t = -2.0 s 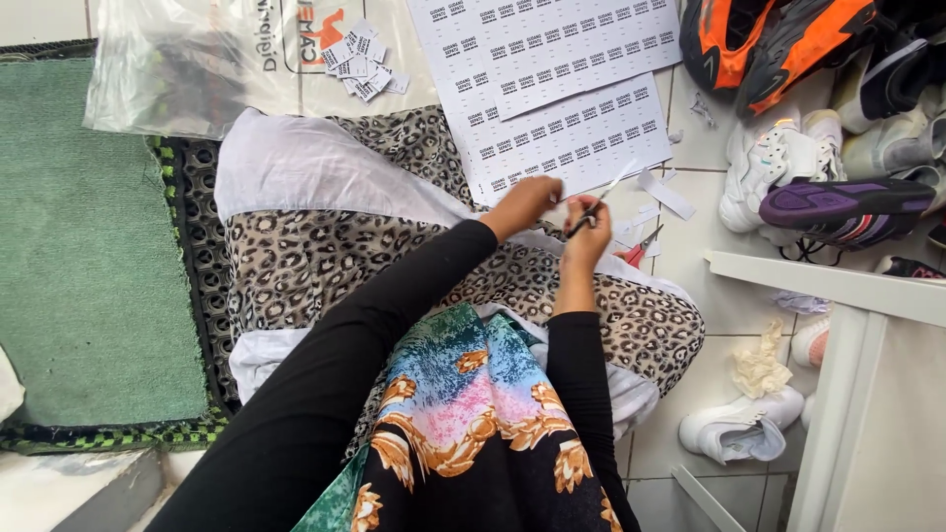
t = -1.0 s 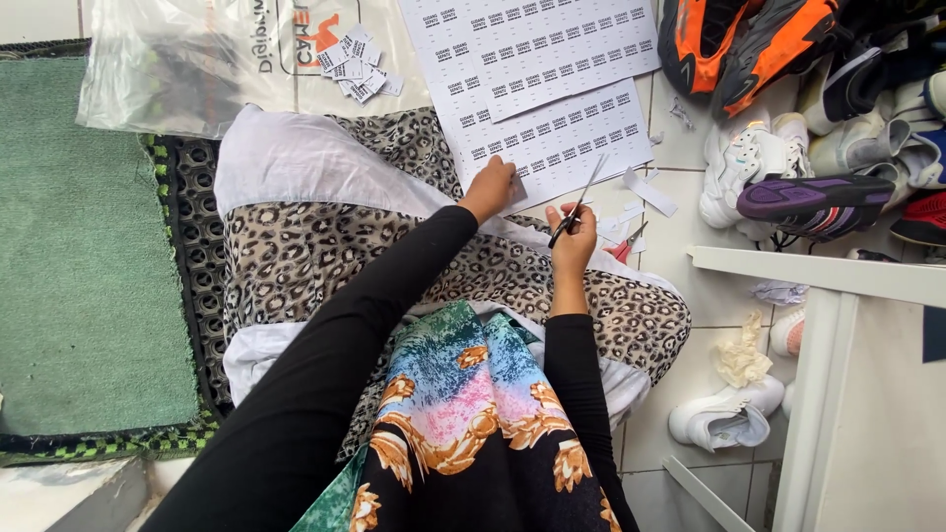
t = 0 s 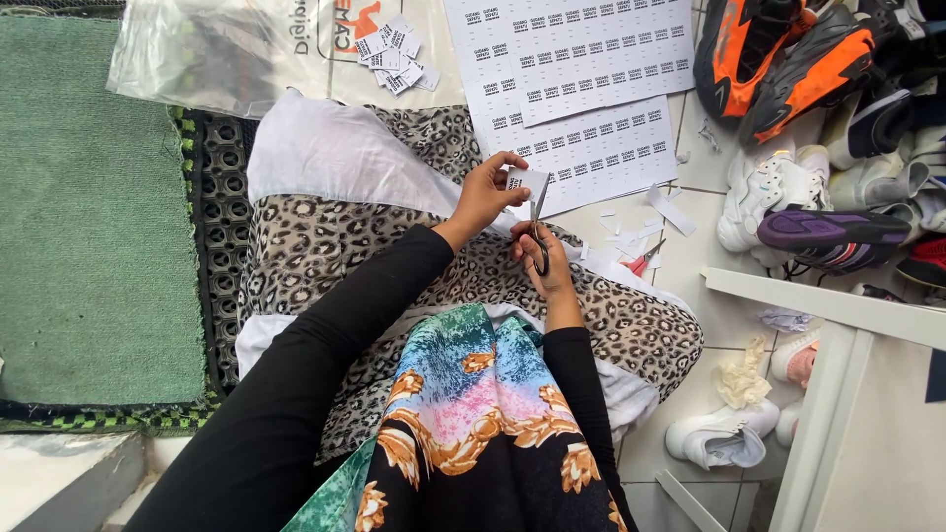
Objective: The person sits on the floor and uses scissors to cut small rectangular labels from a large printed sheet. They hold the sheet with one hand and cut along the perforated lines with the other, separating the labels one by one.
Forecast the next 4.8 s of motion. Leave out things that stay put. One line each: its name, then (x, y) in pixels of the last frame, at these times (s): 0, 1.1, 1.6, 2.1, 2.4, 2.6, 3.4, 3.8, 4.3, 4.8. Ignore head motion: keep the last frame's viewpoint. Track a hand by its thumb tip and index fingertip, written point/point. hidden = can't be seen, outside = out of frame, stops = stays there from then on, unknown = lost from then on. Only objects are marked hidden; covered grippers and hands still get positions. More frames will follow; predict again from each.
left hand: (528, 193)/(525, 165) (530, 198)/(524, 171) (531, 198)/(524, 172) (530, 201)/(525, 175) (532, 203)/(527, 176) (532, 205)/(529, 179) (535, 213)/(533, 186) (527, 194)/(526, 186) (526, 187)/(525, 179) (531, 191)/(526, 190)

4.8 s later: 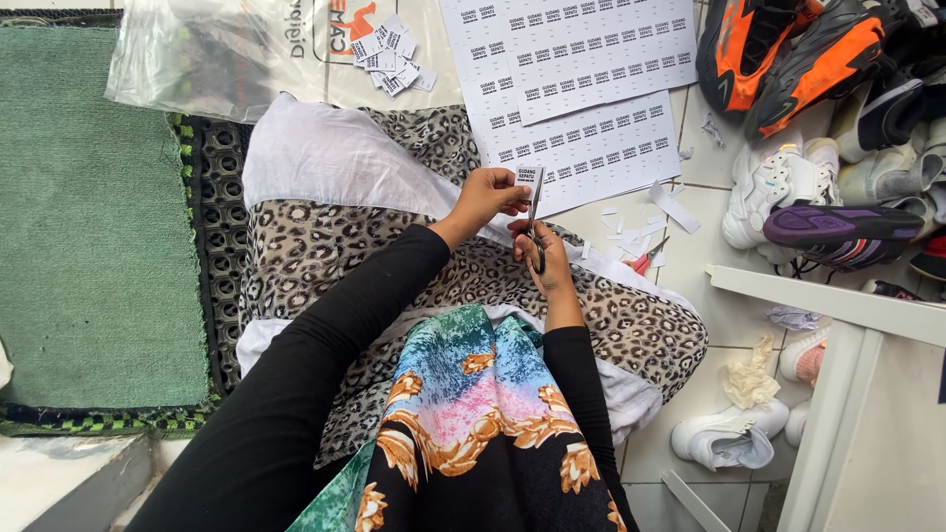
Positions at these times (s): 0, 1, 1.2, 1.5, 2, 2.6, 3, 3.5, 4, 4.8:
black-handled scissors: (532, 225) (534, 223) (534, 224) (534, 224) (534, 222) (535, 223) (536, 221) (538, 220) (562, 215) (558, 163)
small white printed label: (528, 179) (529, 179) (528, 181) (528, 181) (528, 181) (529, 187) (530, 190) (531, 194) (505, 163) hidden
left hand: (530, 192)/(525, 190) (530, 195)/(525, 198) (530, 194)/(525, 198) (530, 195)/(526, 199) (530, 195)/(526, 198) (528, 204)/(527, 205) (527, 206)/(525, 210) (529, 211)/(527, 214) (507, 172)/(505, 175) (474, 135)/(466, 108)
right hand: (517, 233)/(515, 223) (523, 231)/(517, 222) (523, 230)/(516, 221) (524, 231)/(517, 222) (523, 231)/(517, 225) (521, 228)/(517, 226) (522, 226)/(518, 225) (521, 224)/(519, 226) (536, 213)/(544, 209) (554, 183)/(558, 170)

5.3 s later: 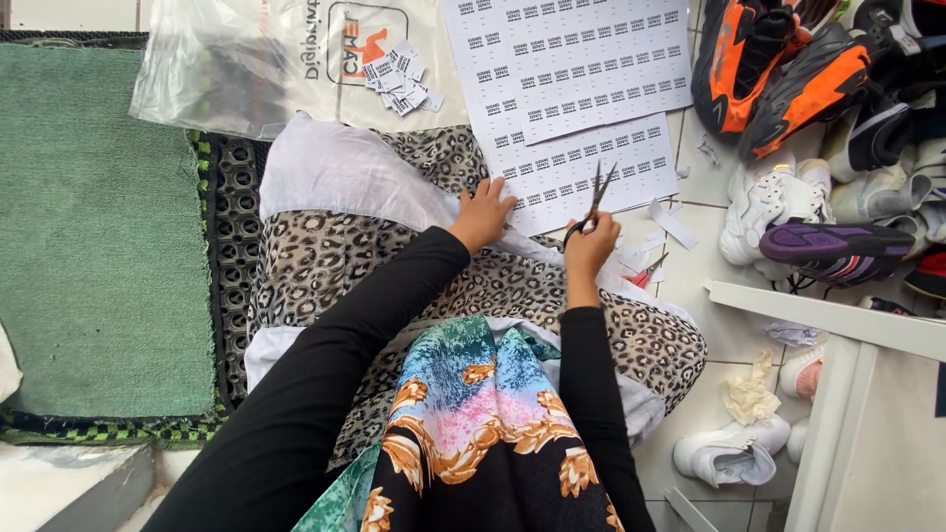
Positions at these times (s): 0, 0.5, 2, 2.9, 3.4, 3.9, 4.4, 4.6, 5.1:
black-handled scissors: (594, 207) (599, 242) (561, 234) (533, 250) (529, 245) (531, 242) (533, 223) (532, 220) (536, 215)
large printed label sheet: (600, 59) (600, 59) (592, 46) (576, 129) (578, 121) (578, 121) (593, 104) (597, 100) (599, 95)
left hand: (500, 226)/(510, 201) (504, 253)/(511, 227) (526, 140)/(524, 137) (511, 214)/(508, 203) (516, 214)/(510, 205) (514, 216)/(511, 211) (520, 192)/(517, 186) (518, 190)/(516, 184) (525, 185)/(522, 180)
right hand: (571, 223)/(590, 219) (570, 243)/(586, 241) (529, 239)/(552, 237) (519, 252)/(516, 257) (519, 248)/(510, 251) (522, 245)/(512, 248) (527, 222)/(515, 229) (526, 219)/(514, 226) (529, 213)/(517, 220)

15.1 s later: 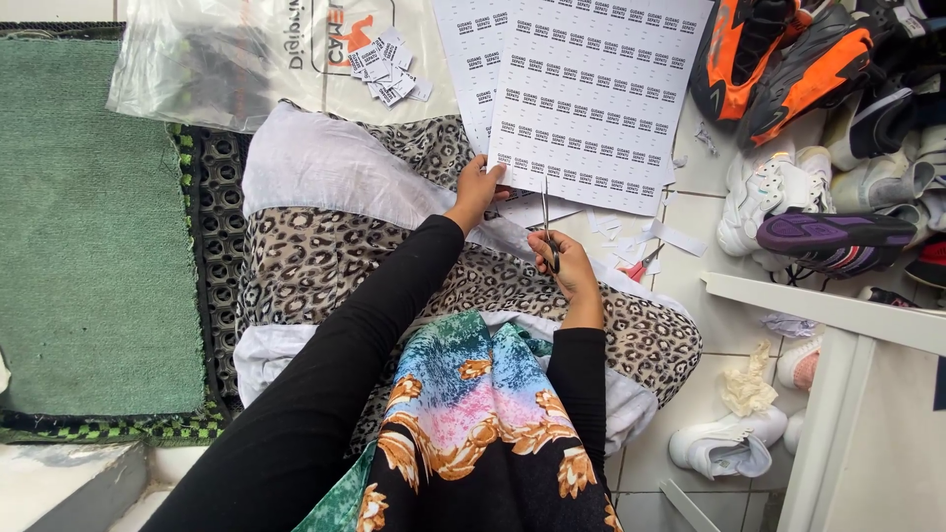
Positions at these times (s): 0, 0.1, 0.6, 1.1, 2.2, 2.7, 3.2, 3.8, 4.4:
black-handled scissors: (547, 231) (548, 230) (545, 228) (540, 225) (545, 219) (545, 216) (534, 224) (508, 219) (505, 212)
large printed label sheet: (591, 95) (592, 95) (591, 93) (593, 98) (579, 109) (577, 109) (575, 124) (576, 137) (577, 136)
left hand: (503, 166)/(500, 162) (499, 163)/(499, 162) (499, 171)/(494, 157) (503, 176)/(506, 174) (491, 178)/(484, 170) (482, 171)/(479, 164) (475, 154)/(476, 141) (473, 161)/(473, 156) (471, 159)/(471, 156)
right hand: (528, 236)/(530, 237) (528, 236)/(531, 237) (524, 236)/(527, 235) (521, 233)/(521, 233) (528, 227)/(531, 233) (526, 228)/(530, 228) (520, 236)/(520, 238) (506, 218)/(492, 230) (509, 203)/(483, 220)

